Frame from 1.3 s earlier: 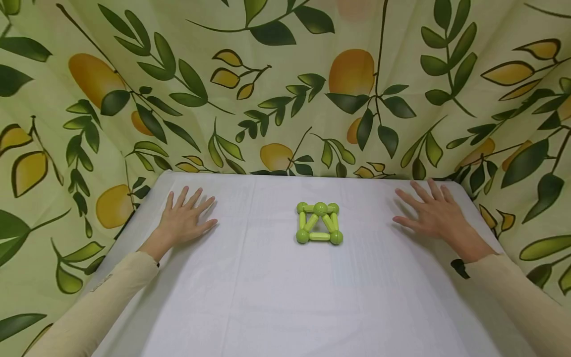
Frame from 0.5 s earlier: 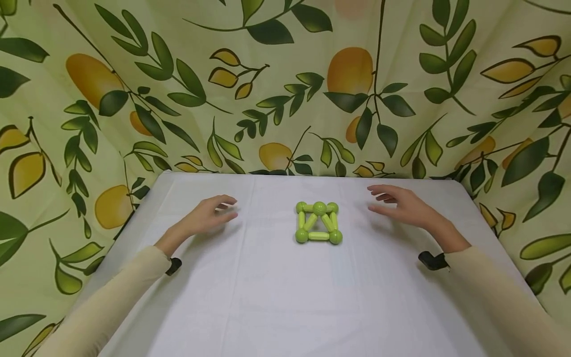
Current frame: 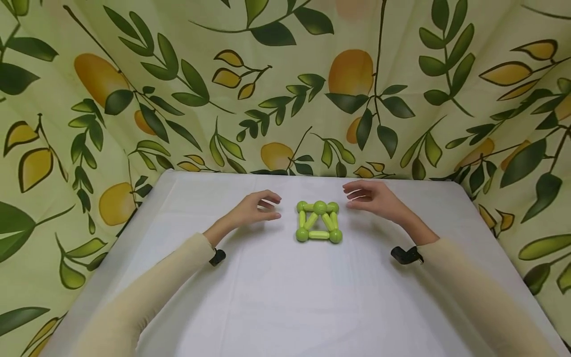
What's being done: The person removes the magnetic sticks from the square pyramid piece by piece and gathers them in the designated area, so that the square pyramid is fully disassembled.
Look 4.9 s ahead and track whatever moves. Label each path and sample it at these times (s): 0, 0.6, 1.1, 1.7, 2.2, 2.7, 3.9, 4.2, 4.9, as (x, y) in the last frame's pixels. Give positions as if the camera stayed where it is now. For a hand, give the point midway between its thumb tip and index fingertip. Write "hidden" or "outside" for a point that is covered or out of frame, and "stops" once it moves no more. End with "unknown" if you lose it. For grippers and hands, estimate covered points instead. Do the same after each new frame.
green magnetic ball: (320, 207) (320, 207) (320, 207) (319, 208) (319, 208) (319, 207) (329, 193) (351, 193) (355, 188)
left hand: (281, 209) (305, 219) (311, 226) stops
right hand: (350, 198) (327, 207) (321, 211) (321, 211) (321, 212) (321, 211) (332, 197) (352, 195) (360, 188)

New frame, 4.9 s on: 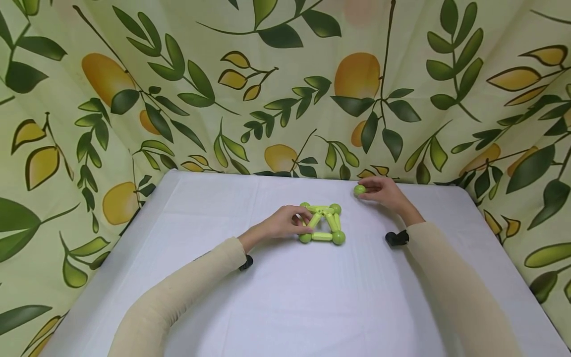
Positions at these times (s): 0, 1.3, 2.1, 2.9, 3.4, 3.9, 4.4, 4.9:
right hand: (364, 191) (371, 196) (340, 230) (336, 229) (337, 229) (336, 229) (336, 229) (343, 224)

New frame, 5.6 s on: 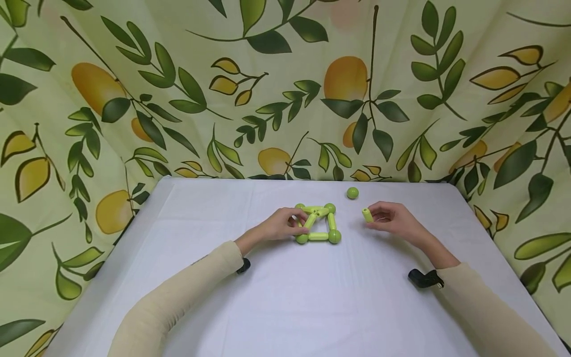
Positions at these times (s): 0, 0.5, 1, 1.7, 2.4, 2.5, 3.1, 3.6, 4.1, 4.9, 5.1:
lime green magnetic stick: (368, 215) (387, 208) (389, 198) (384, 197) stops
right hand: (370, 221) (392, 213) (396, 203) (390, 199) (388, 199) (388, 199) (392, 195) (377, 201) (348, 212) (327, 216) (325, 215)

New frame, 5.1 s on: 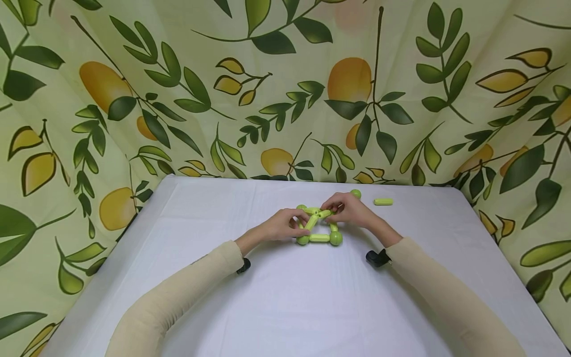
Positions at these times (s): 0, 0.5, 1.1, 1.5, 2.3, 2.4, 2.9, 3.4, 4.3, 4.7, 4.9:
lime green magnetic stick: (326, 213) (326, 209) (327, 205) (329, 203) (330, 200) (330, 200) (331, 201) (336, 201) (368, 202) (385, 205) (394, 205)
right hand: (327, 217) (328, 213) (330, 210) (330, 209) (331, 208) (331, 208) (331, 207) (337, 207) (370, 209) (387, 211) (396, 211)

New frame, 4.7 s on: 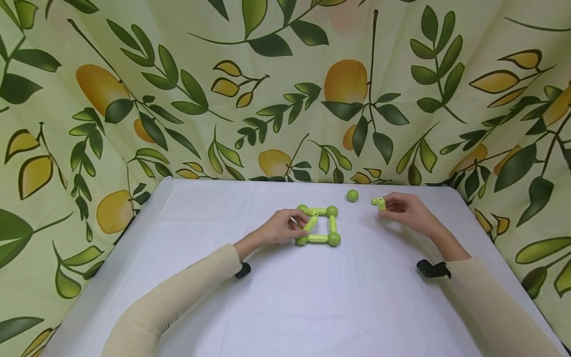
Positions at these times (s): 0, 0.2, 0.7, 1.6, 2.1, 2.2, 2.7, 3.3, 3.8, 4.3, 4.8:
lime green magnetic stick: (382, 204) (391, 204) (402, 205) (411, 207) stops
right hand: (384, 211) (394, 210) (409, 210) (418, 209) (418, 207) (418, 207) (420, 207) (414, 200) (379, 210) (364, 219) (353, 219)

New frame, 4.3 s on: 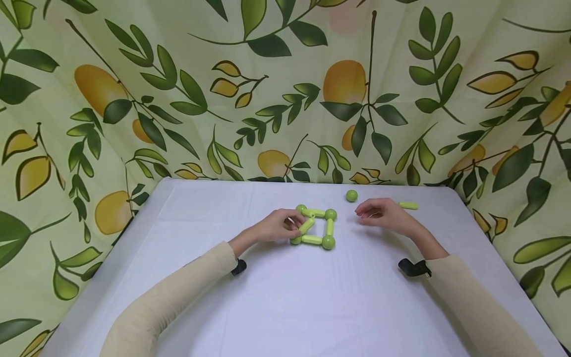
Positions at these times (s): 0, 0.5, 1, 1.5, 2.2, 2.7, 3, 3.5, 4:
lime green magnetic stick: (308, 212) (308, 212) (308, 212) (303, 215) (303, 214) (302, 211) (302, 211) (306, 203) (307, 200)
left hand: (306, 231) (299, 232) (291, 230) (286, 230) stops
right hand: (363, 219) (352, 219) (322, 214) (308, 217) (304, 216) (303, 214) (303, 213) (304, 209) (305, 207)

